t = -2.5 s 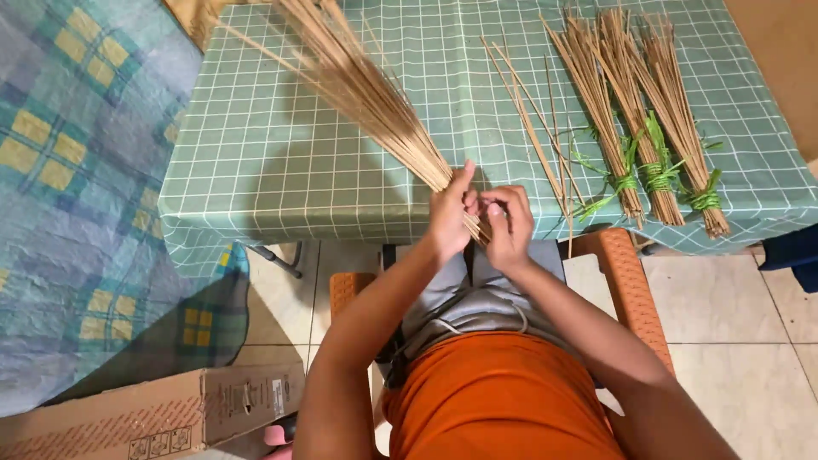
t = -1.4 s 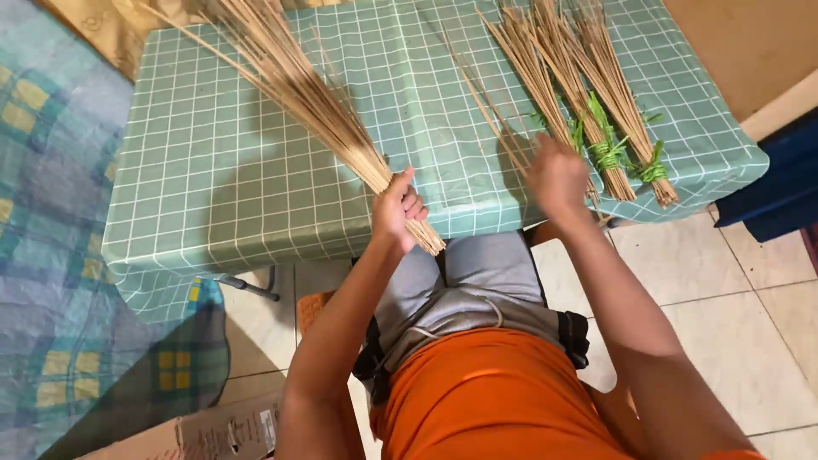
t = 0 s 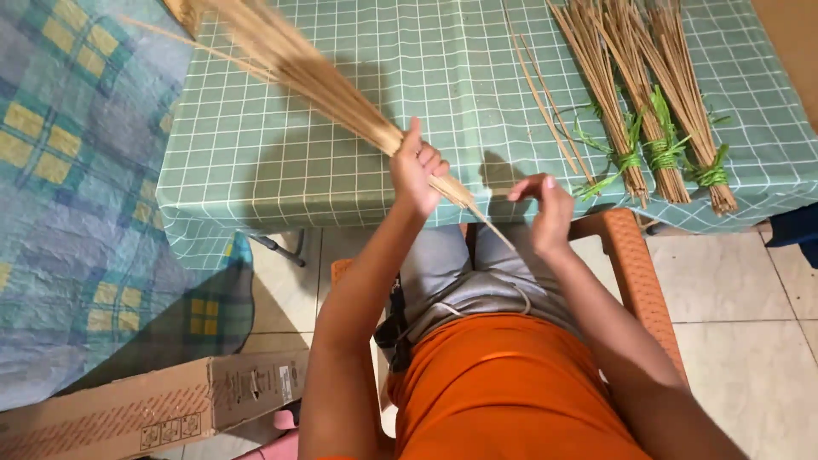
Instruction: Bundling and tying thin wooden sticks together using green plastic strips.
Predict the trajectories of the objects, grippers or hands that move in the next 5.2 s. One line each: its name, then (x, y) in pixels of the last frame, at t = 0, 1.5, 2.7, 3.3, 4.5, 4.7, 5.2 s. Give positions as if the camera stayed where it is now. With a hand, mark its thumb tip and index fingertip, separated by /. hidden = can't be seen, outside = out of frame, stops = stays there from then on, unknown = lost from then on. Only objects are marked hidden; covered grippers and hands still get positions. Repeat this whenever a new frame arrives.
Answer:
large bundle of thin wooden sticks: (335, 97) (353, 97) (353, 98) (384, 93) (415, 77) (408, 78) (408, 76)
few loose wooden sticks: (547, 105) (547, 105) (530, 98) (414, 139) hidden hidden hidden
left hand: (414, 118)/(416, 150) (438, 137)/(425, 165) (435, 138)/(424, 167) (459, 134)/(447, 149) (498, 112)/(479, 145) (497, 127)/(480, 157) (505, 135)/(490, 161)
right hand: (555, 176)/(516, 191) (592, 164)/(599, 168) (568, 170)/(573, 124) (483, 211)/(459, 178) (529, 159)/(513, 151) (511, 164)/(505, 157) (488, 206)/(492, 162)

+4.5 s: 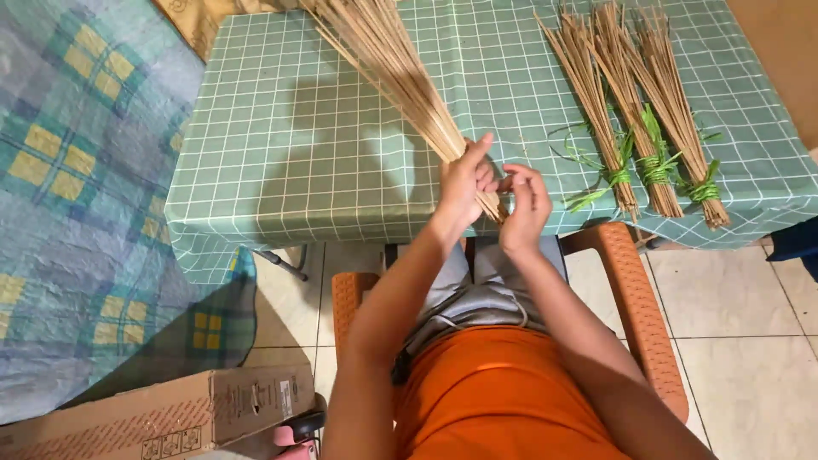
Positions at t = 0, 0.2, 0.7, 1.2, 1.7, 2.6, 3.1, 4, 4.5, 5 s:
large bundle of thin wooden sticks: (412, 96) (405, 97) (406, 95) (343, 139) (327, 159) (338, 155) (338, 159) (375, 136) (350, 145) (342, 140)
green plastic strip: hidden hidden hidden hidden hidden outside (613, 46) (506, 135) (536, 134) (486, 167)
left hand: (490, 129)/(473, 160) (489, 143)/(474, 171) (498, 151)/(484, 175) (496, 176)/(493, 179) (443, 163)/(446, 171) (431, 161)/(437, 169) (437, 161)/(446, 169) (472, 184)/(477, 193) (420, 154)/(428, 159) (441, 157)/(442, 160)
right hand: (521, 173)/(506, 166) (505, 178)/(498, 171) (484, 219)/(487, 176) (498, 203)/(502, 191) (615, 92)/(609, 83) outside unknown

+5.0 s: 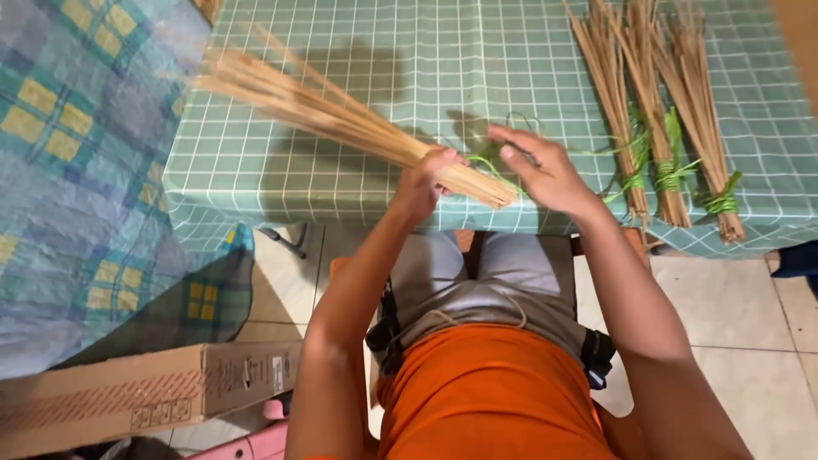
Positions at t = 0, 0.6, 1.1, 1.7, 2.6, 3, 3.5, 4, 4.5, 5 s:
large bundle of thin wooden sticks: (351, 125) (340, 125) (338, 119) (355, 116) (363, 111) (356, 110) (333, 120) (349, 125) (354, 143) (312, 140)
green plastic strip: (498, 166) (501, 167) (510, 154) (491, 147) (511, 171) (519, 157) (571, 115) (540, 138) (483, 188) (465, 188)
left hand: (453, 152)/(454, 154) (446, 146)/(451, 150) (456, 151)/(460, 155) (462, 155)/(467, 160) (470, 162)/(474, 168) (458, 151)/(463, 156) (431, 135)/(440, 139) (448, 139)/(456, 144) (453, 141)/(461, 139) (429, 126)/(435, 124)
right hand: (510, 148)/(491, 137) (518, 164)/(512, 198) (553, 147)/(531, 168) (510, 166)/(494, 146) (492, 172)/(499, 189) (531, 146)/(524, 154) (585, 122)/(573, 126) (556, 136)/(542, 136) (484, 185)/(479, 188) (489, 200)/(473, 201)

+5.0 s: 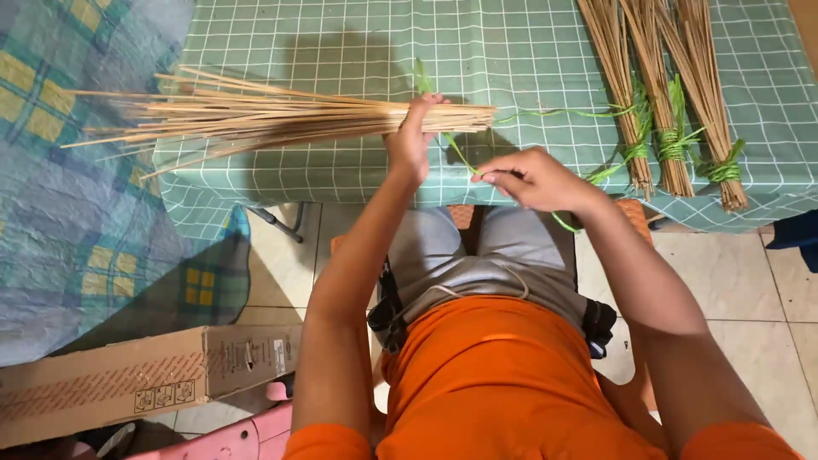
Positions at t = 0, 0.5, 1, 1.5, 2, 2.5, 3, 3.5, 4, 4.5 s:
large bundle of thin wooden sticks: (307, 116) (368, 89) (342, 97) (345, 124) (348, 101) (354, 97) (390, 93) (373, 96) (374, 92) (365, 85)
green plastic strip: (467, 164) (500, 153) (489, 145) (487, 139) (493, 148) (496, 170) (500, 196) (489, 175) (478, 168) (487, 177)
left hand: (429, 100)/(434, 98) (493, 133)/(497, 136) (484, 130)/(482, 133) (476, 121)/(481, 121) (486, 130)/(486, 128) (501, 159)/(500, 150) (503, 189)/(505, 181) (494, 172)/(495, 167) (479, 134)/(474, 138) (493, 171)/(494, 167)
right hand: (492, 175)/(476, 176) (508, 125)/(501, 133) (501, 158)/(496, 162) (489, 175)/(482, 155) (508, 157)/(496, 151) (501, 153)/(489, 144) (523, 171)/(516, 159) (510, 195)/(501, 183) (486, 207)/(478, 198) (522, 172)/(522, 168)

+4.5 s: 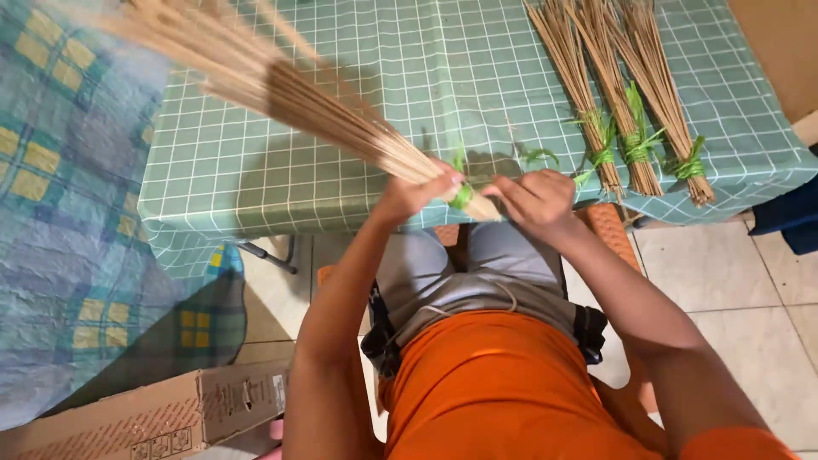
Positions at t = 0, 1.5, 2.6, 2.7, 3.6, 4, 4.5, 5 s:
large bundle of thin wooden sticks: (335, 118) (312, 136) (343, 129) (344, 130) (365, 138) (344, 128) (342, 129) (336, 142)
green plastic strip: (461, 193) (468, 177) (475, 193) (478, 192) (485, 203) stops
left hand: (465, 187)/(465, 184) (468, 165)/(465, 160) (472, 185)/(464, 171) (471, 188)/(462, 173) (484, 191)/(471, 176) (480, 190)/(471, 177) (485, 190)/(476, 184) (487, 194)/(483, 190)

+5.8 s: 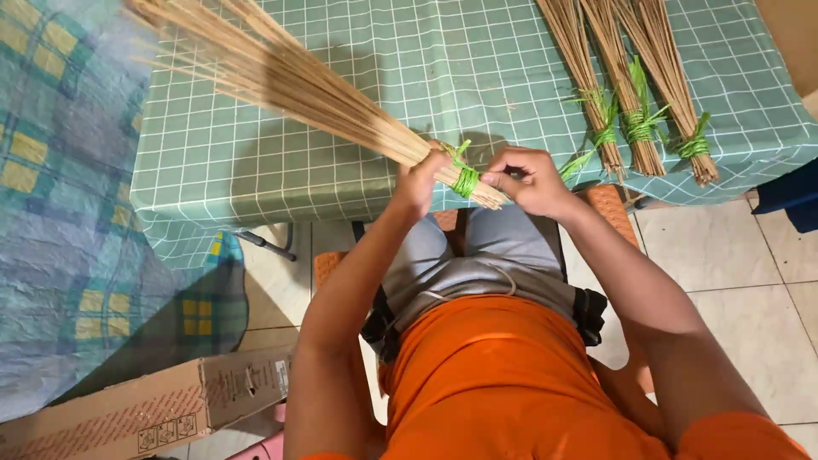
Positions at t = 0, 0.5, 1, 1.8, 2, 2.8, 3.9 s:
large bundle of thin wooden sticks: (335, 107) (343, 108) (361, 102) (425, 70) (511, 52) (513, 59) (513, 59)
green plastic strip: (465, 180) (463, 181) (466, 186) (497, 163) (543, 132) stops
stick bundle tied with green strip: (667, 79) (667, 79) (667, 79) (667, 79) (667, 79) (667, 79) (642, 38)
left hand: (454, 158)/(444, 143) (452, 160)/(440, 150) (454, 167)/(449, 161) (458, 156)/(446, 138) (439, 148)/(430, 131) (426, 141)/(419, 136) (435, 149)/(440, 146)
right hand: (481, 177)/(489, 183) (485, 182)/(494, 189) (466, 212)/(465, 166) (488, 174)/(496, 115) (529, 146)/(545, 82) (601, 87)/(617, 90) (621, 86)/(648, 70)

